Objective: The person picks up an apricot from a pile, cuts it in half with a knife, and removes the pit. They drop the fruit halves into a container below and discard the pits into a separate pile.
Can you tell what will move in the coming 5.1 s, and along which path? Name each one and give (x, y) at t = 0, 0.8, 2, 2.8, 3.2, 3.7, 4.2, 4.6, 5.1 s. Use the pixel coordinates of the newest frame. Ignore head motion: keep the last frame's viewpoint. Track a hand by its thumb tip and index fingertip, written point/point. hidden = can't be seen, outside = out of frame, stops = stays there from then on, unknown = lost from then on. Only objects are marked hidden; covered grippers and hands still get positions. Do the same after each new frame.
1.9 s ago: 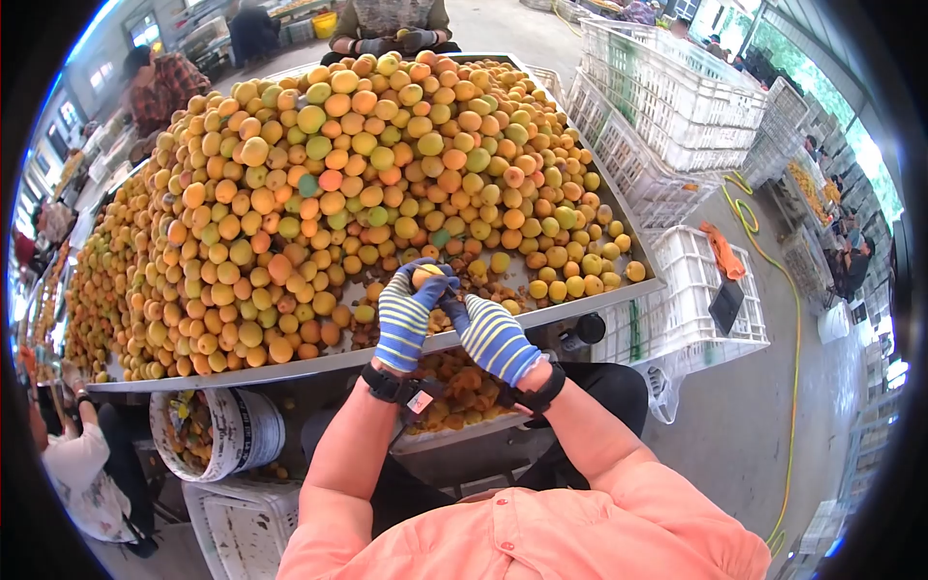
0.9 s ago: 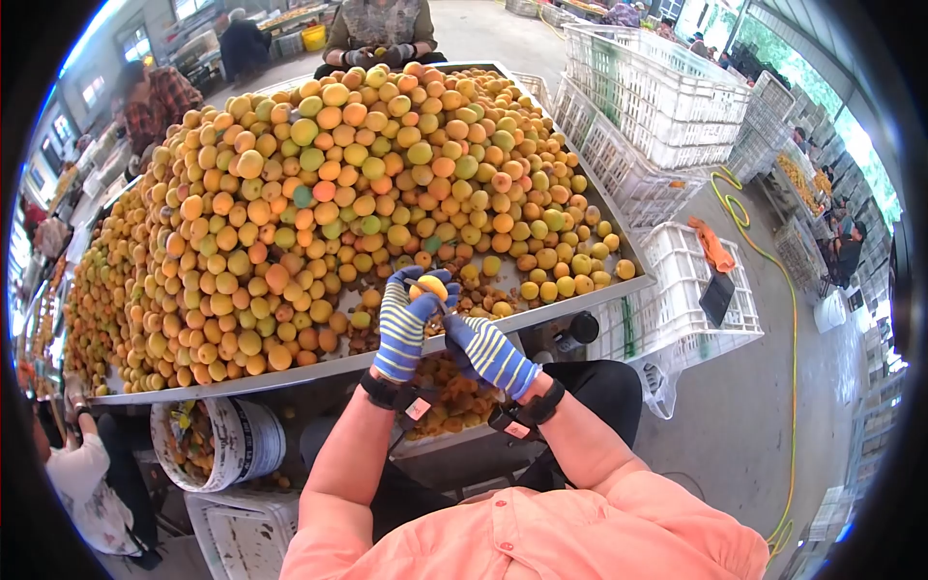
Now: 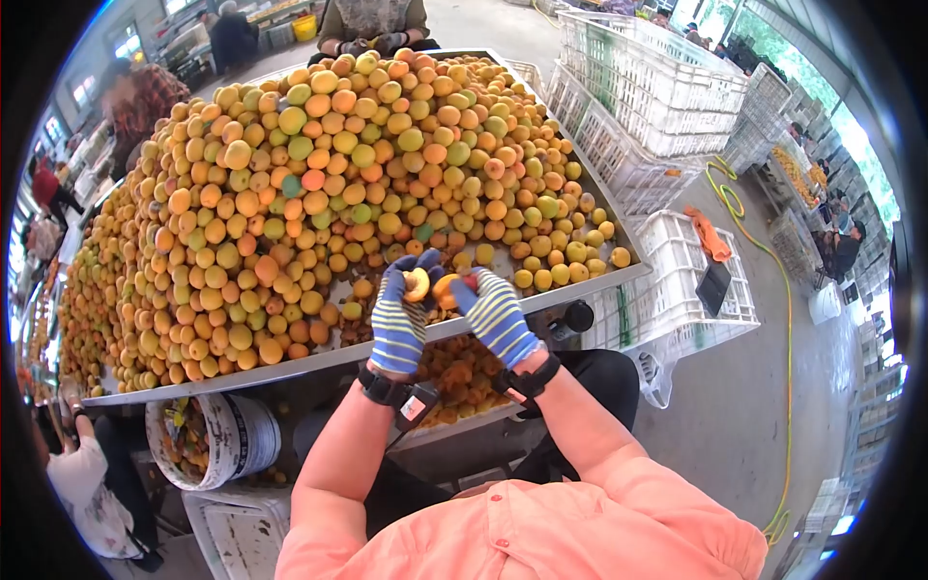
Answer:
curved knife with red handle: (468, 280) (498, 235) (423, 285) (486, 245) (463, 257) (434, 270) (432, 283) (429, 277) (425, 289)
yellow-orange apricot: (431, 287) (451, 323) (415, 297) hidden hidden hidden hidden hidden hidden
yellow apricot: (484, 254) (484, 254) (484, 254) (458, 262) (443, 267) (408, 280) (408, 288) (405, 284) (401, 279)
left hand: (400, 273)/(417, 262) (424, 283)/(456, 297) (389, 269)/(422, 279) (480, 361)/(478, 351) (412, 278)/(445, 279) (397, 283)/(408, 261) (407, 285)/(418, 275) (407, 278)/(416, 268) (382, 271)/(402, 261)
right hand: (455, 281)/(464, 284) (478, 224)/(468, 248) (423, 300)/(438, 284) (479, 260)/(495, 247) (444, 278)/(462, 255) (436, 280)/(426, 294) (428, 292)/(434, 298) (429, 277)/(428, 308) (429, 297)/(426, 324)

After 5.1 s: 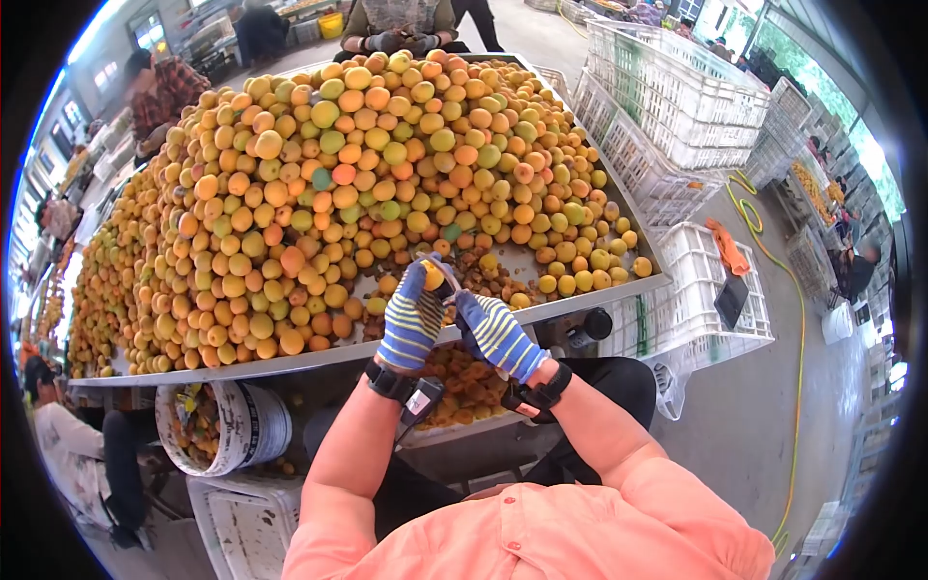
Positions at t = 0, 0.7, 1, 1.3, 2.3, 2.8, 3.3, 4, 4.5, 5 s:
curved knife with red handle: (455, 287) (460, 290) (455, 297) (460, 296) (466, 296) (463, 294) (477, 297) (477, 298) (497, 269) (471, 264)
yellow apricot: (431, 275) (440, 275) (434, 280) (440, 278) (448, 279) (441, 276) (454, 277) (474, 277) hidden hidden
left hand: (413, 267)/(432, 258) (418, 263)/(451, 257) (438, 274)/(431, 248) (424, 264)/(458, 266) (426, 260)/(463, 271) (447, 269)/(451, 264) (462, 280)/(434, 238) (460, 273)/(456, 263) (443, 261)/(466, 257) (431, 262)/(450, 260)
right hand: (459, 295)/(453, 322) (462, 304)/(474, 303) (457, 309)/(475, 312) (459, 307)/(474, 307) (467, 307)/(483, 311) (459, 316)/(471, 315) (480, 311)/(496, 318) (488, 313)/(485, 311) (482, 278)/(488, 279) (467, 274)/(466, 279)

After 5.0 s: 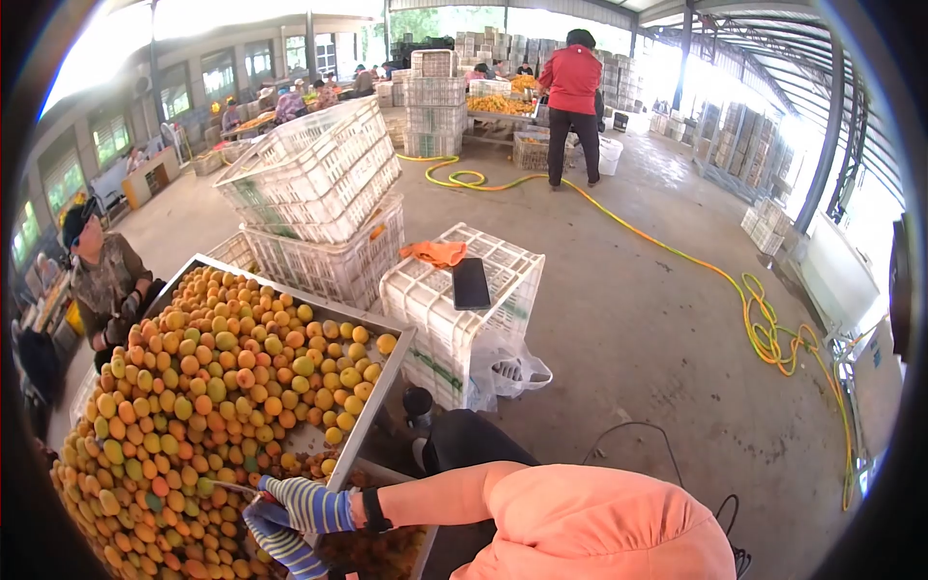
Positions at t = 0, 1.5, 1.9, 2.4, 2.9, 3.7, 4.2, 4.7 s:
curved knife with red handle: (257, 493) (260, 470) (270, 475) (261, 462) (255, 465) (267, 447) (271, 448) (250, 455)
yellow apricot: hidden (268, 512) (275, 499) (278, 531) (301, 526) (300, 521) stops
left hand: (251, 503)/(262, 487) (264, 526)/(263, 517) (305, 522)/(306, 513) (264, 528)/(269, 518) (266, 512)/(295, 506) (261, 507)/(289, 508) stops
right hand: (259, 502)/(267, 503) (259, 486)/(262, 485) (269, 496)/(277, 488) (251, 480)/(265, 489) (235, 479)/(250, 491) (251, 448)/(275, 472) (257, 443)/(278, 471) (231, 463)/(248, 482)

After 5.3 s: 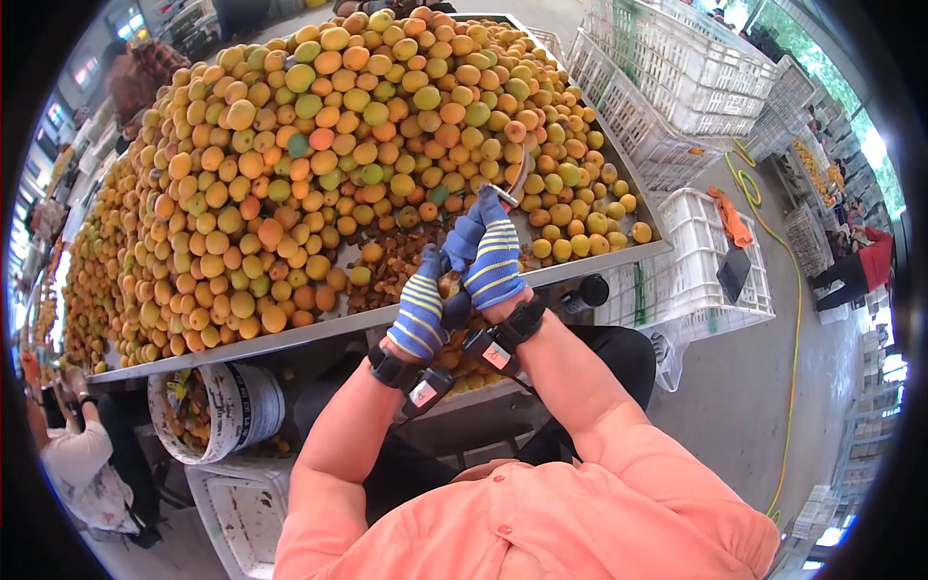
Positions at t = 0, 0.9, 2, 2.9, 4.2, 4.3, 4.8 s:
curved knife with red handle: (509, 199) (425, 270) (437, 279) (515, 156) (450, 249) stops
left hand: (433, 244)/(464, 262) (407, 235)/(435, 246) (432, 256)/(450, 267) (487, 337)/(479, 327) (395, 238)/(419, 233) (404, 243)/(429, 240) (402, 243)/(432, 248)
right hand: (492, 185)/(489, 226) (428, 278)/(427, 253) (444, 300)/(454, 279) (499, 172)/(519, 164) (455, 262)/(446, 272) (454, 261)/(445, 275) (462, 260)/(447, 278)

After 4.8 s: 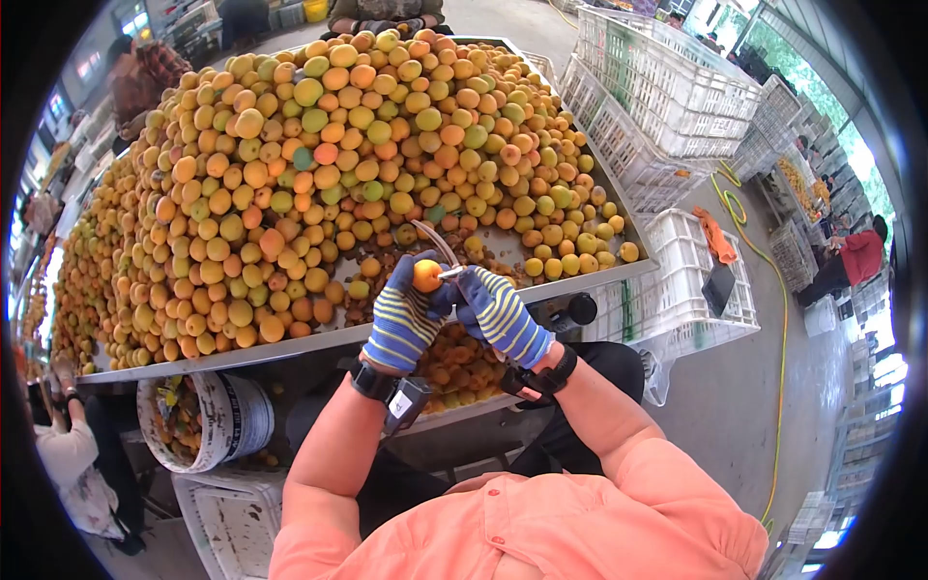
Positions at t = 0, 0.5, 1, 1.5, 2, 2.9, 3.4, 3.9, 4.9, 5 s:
curved knife with red handle: (457, 270) (454, 271) (429, 256) (432, 277) (445, 270) (455, 273) (454, 274) (447, 278) (489, 243) (476, 251)
orange apricot: (426, 275) (431, 278) (403, 258) (410, 262) (429, 258) (434, 256) (432, 255) (429, 260) (450, 263) (446, 264)
left hand: (406, 257)/(434, 263) (413, 261)/(436, 266) (377, 244)/(409, 247) (393, 244)/(420, 249) (417, 250)/(436, 244) (416, 243)/(450, 243) (405, 241)/(443, 242) (432, 256)/(435, 246) (453, 273)/(454, 254) (448, 268)/(449, 254)
right hand: (463, 274)/(448, 291) (448, 279)/(447, 284) (444, 251)/(436, 293) (428, 284)/(425, 297) (443, 280)/(451, 290) (455, 287)/(467, 286) (452, 287)/(468, 288) (454, 285)/(455, 315) (468, 253)/(467, 259) (467, 258)/(469, 264)

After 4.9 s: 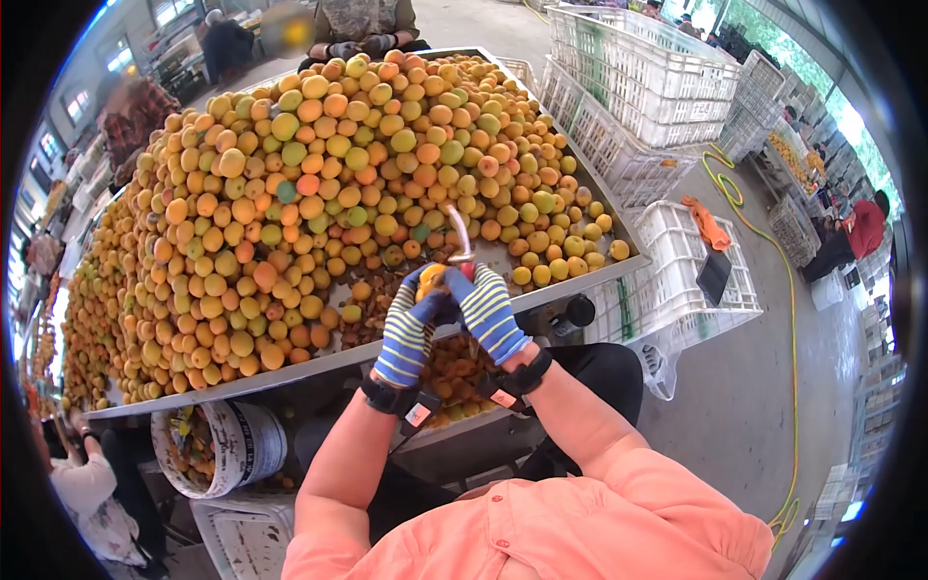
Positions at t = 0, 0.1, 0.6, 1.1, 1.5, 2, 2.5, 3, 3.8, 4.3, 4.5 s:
curved knife with red handle: (467, 258) (456, 267) (533, 219) (525, 221) (500, 241) (405, 216) (390, 218) (387, 232) (376, 227) (399, 254) (399, 270)
orange apricot: (431, 281) (427, 283) (456, 304) (454, 299) (437, 285) (473, 366) hidden hidden hidden hidden hidden
yellow-green apricot: hidden hidden hidden hidden hidden hidden hidden hidden (367, 251) (371, 278) (374, 279)
left hand: (433, 291)/(434, 272) (428, 287)/(430, 273) (460, 300)/(467, 285) (450, 294)/(460, 281) (422, 282)/(441, 280) (482, 376)/(479, 359) (470, 349)/(476, 339) (406, 285)/(419, 284) (330, 274)/(341, 269) (363, 285)/(366, 267) (366, 285)/(372, 265)
right hand: (447, 271)/(448, 276) (447, 275)/(450, 280) (507, 209)/(494, 241) (516, 206)/(504, 248) (496, 218)/(484, 246) (391, 236)/(414, 216) (381, 235)/(403, 227) (379, 248)/(396, 233) (366, 254)/(385, 257) (403, 255)/(393, 275) (405, 271)/(396, 295)

